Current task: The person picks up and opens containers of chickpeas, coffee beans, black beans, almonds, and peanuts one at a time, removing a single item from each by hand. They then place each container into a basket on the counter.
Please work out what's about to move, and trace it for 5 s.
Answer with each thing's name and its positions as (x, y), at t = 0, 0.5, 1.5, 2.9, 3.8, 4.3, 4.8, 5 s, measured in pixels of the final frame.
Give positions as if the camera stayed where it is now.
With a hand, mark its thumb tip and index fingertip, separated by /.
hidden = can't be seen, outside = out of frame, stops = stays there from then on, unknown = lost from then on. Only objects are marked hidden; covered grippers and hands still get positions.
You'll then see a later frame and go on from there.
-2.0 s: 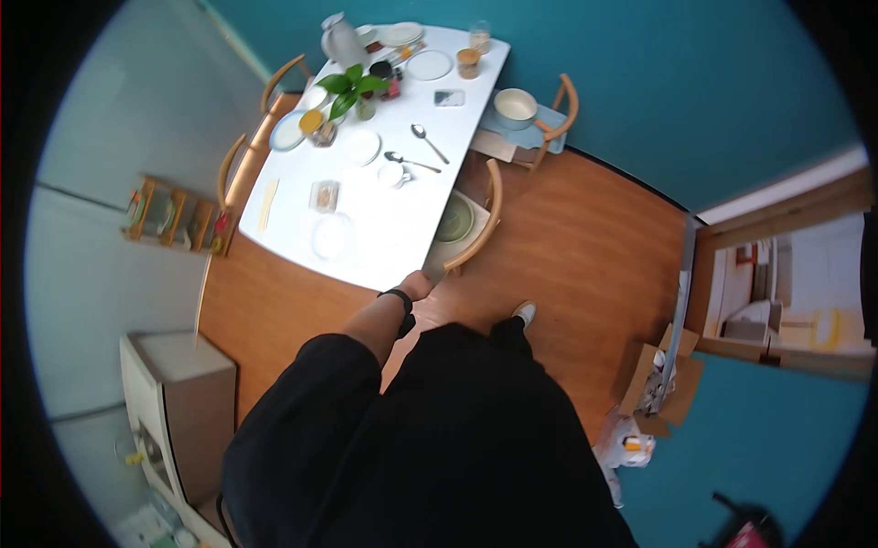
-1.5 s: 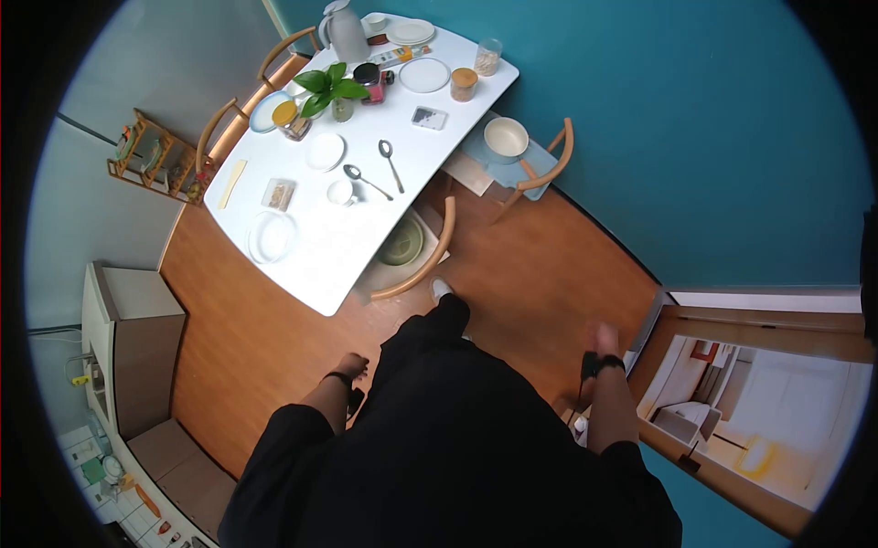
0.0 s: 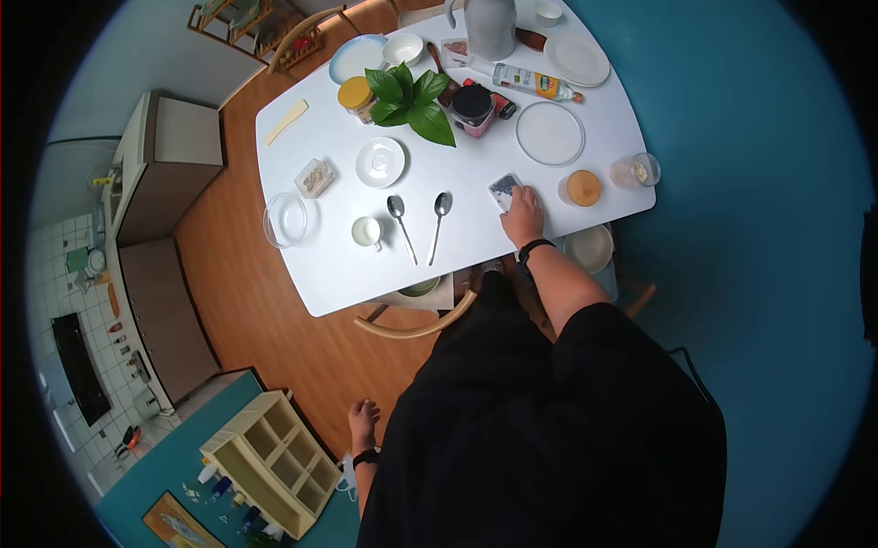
clear plastic box of black beans: (506, 192) (414, 203) (345, 394) (429, 382) (410, 371) stops
large round black bean: hidden hidden hidden (463, 422) (424, 415) (452, 398) (398, 416) (391, 445)
left hand: (366, 398)/(370, 398) (347, 326)/(335, 304) (362, 477)/(278, 384) (432, 481)/(347, 364) (410, 466)/(315, 367) (403, 464)/(310, 366) stops
right hand: (505, 211)/(516, 189) (431, 249)/(417, 201) (383, 455)/(338, 445) (371, 291)/(346, 279) (450, 421)/(416, 408) (481, 401)/(422, 394) (415, 430)/(395, 406) (414, 454)/(386, 440)

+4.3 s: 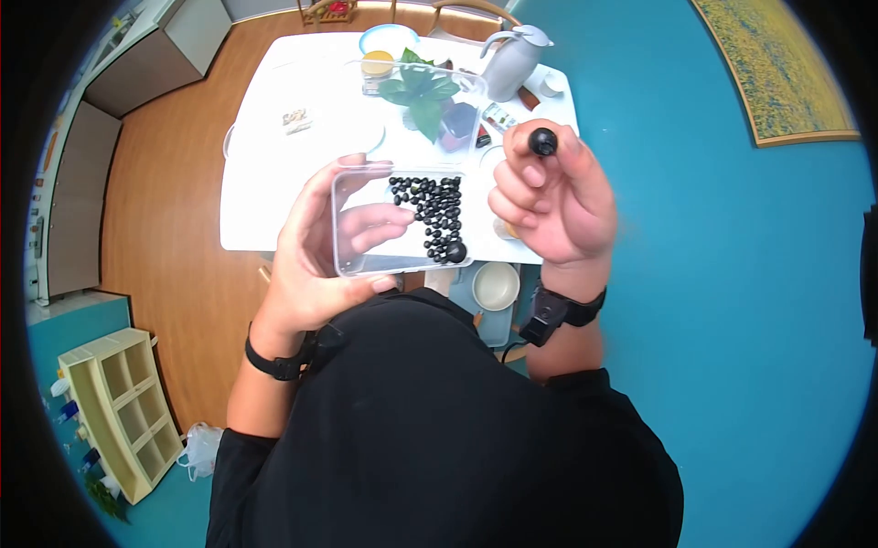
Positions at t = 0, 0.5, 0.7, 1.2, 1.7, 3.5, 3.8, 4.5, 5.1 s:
large round black bean: (543, 141) (450, 189) (421, 223) (565, 172) (552, 179) (539, 199) (539, 219) (600, 159) (427, 233)
right hand: (564, 141)/(513, 146) (456, 209)/(454, 178) (432, 246)/(430, 206) (603, 165)/(533, 164) (575, 186)/(549, 152) (548, 217)/(543, 175) (533, 252)/(541, 192) (632, 154)/(585, 151) (438, 248)/(437, 213)

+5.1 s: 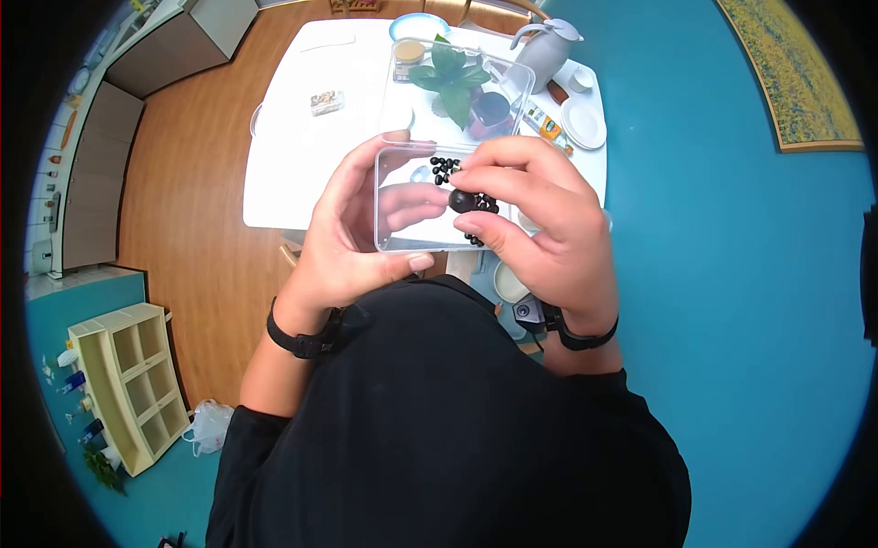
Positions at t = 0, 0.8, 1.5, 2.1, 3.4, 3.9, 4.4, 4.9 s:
clear plastic box of black beans: (442, 197) (443, 191) (426, 166) (467, 209) stops
large round black bean: (461, 200) (459, 221) hidden hidden hidden hidden hidden hidden
left hand: (429, 263)/(397, 127) (428, 252)/(387, 123) (421, 196)/(389, 123) (318, 279)/(311, 275) (226, 403)/(230, 408) (140, 291)/(141, 296) (128, 153)/(129, 156) (181, 40)/(182, 42)
right hand: (471, 217)/(472, 179) (534, 170)/(521, 98) (454, 186)/(468, 116) (468, 212)/(471, 213) (262, 269)/(265, 277) (202, 198)/(204, 203) (233, 101)/(232, 106) (252, 56)/(249, 62)

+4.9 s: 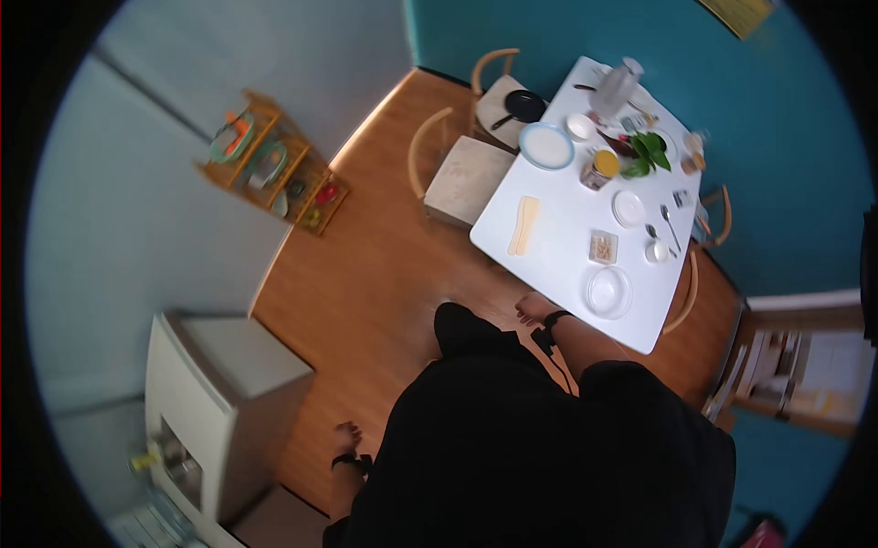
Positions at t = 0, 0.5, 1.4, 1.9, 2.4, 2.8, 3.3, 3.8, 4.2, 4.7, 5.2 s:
clear plastic box of almonds: (597, 119) (597, 119) (597, 119) (597, 119) (597, 119) (597, 120) (573, 105) (549, 96) (470, 41) (422, 31) (439, 7)
left hand: (337, 421)/(341, 420) (301, 215)/(302, 217) (435, 65)/(435, 68) (441, 55)/(443, 58) (532, 74)/(543, 75) (581, 104)/(595, 107) (559, 91)/(578, 90) (545, 72)/(563, 77) (471, 6)/(488, 14) outside outside
right hand: (516, 306)/(518, 313) (446, 225)/(448, 233) (428, 189)/(425, 192) (372, 184)/(370, 184) (378, 148)/(377, 148) (364, 104)/(361, 104) (381, 97)/(378, 96) (399, 91)/(394, 95) (460, 11)/(477, 16) outside outside

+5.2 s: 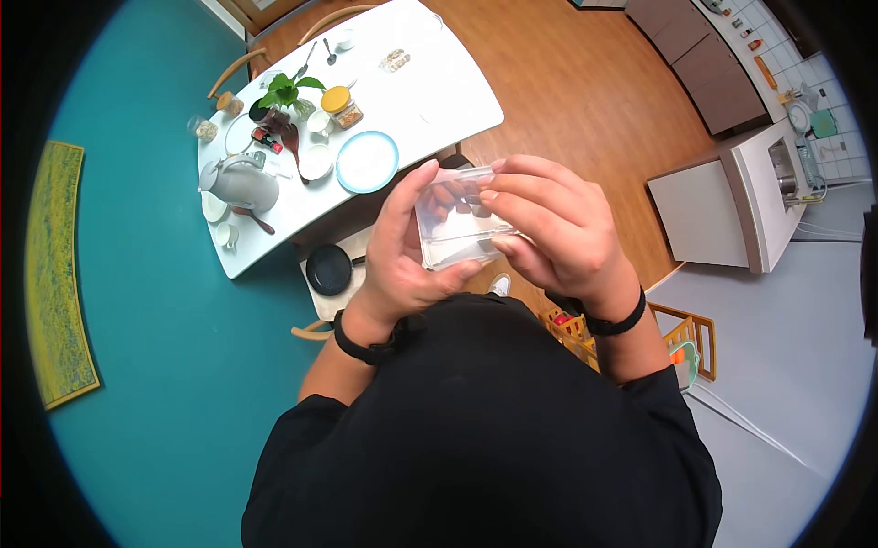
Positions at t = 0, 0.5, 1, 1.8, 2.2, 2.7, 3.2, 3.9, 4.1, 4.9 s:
clear plastic box of almonds: (464, 218) (419, 238) (396, 237) (379, 237) stops
single almond: hidden hidden hidden (407, 201) (425, 193) (378, 218) hidden hidden hidden hidden
left hand: (479, 271)/(431, 163) (397, 301)/(342, 167) (387, 289)/(334, 178) (358, 290)/(299, 176) (359, 293)/(300, 175) (363, 298)/(304, 177) (359, 303)/(301, 183) (373, 297)/(317, 189) unknown
right hand: (494, 229)/(495, 194) (438, 115)/(437, 94) (392, 234)/(385, 217) (419, 210)/(413, 176) (436, 207)/(431, 179) (393, 225)/(383, 202) (380, 239)/(361, 223) (366, 269)/(357, 255) (371, 271)/(360, 255) (375, 247)/(351, 231)

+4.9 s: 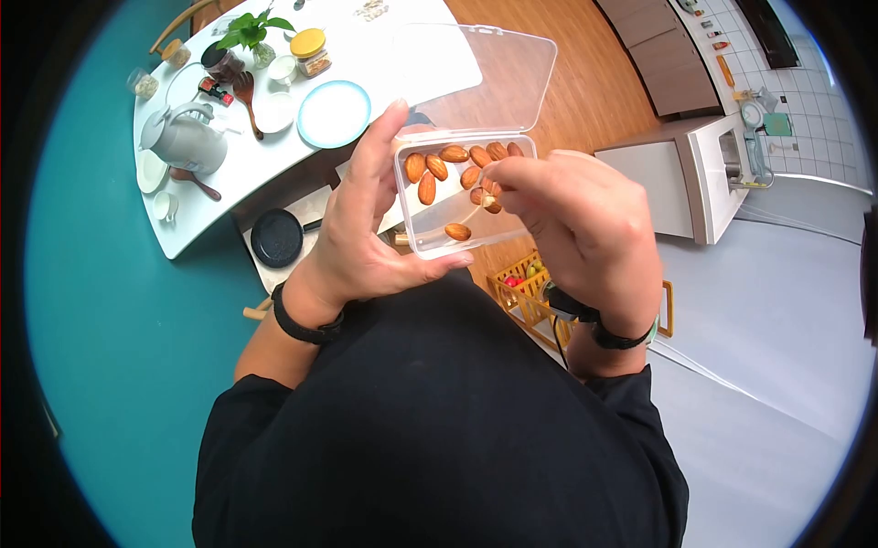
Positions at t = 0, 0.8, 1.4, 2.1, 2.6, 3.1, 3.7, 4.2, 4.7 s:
clear plastic box of almonds: (466, 193) (469, 192) (470, 192) (466, 203) (431, 137) (481, 129) (647, 176) (648, 113) (717, 56)
single almond: hidden hidden (667, 163) (440, 213) hidden hidden hidden hidden hidden
right hand: (517, 196)/(506, 172) (507, 195)/(483, 165) (689, 166)/(632, 79) (515, 210)/(519, 168) (517, 115)/(467, 90) (504, 146)/(508, 96) (646, 181)/(636, 165) (675, 165)/(668, 161) (719, 63)/(718, 59)

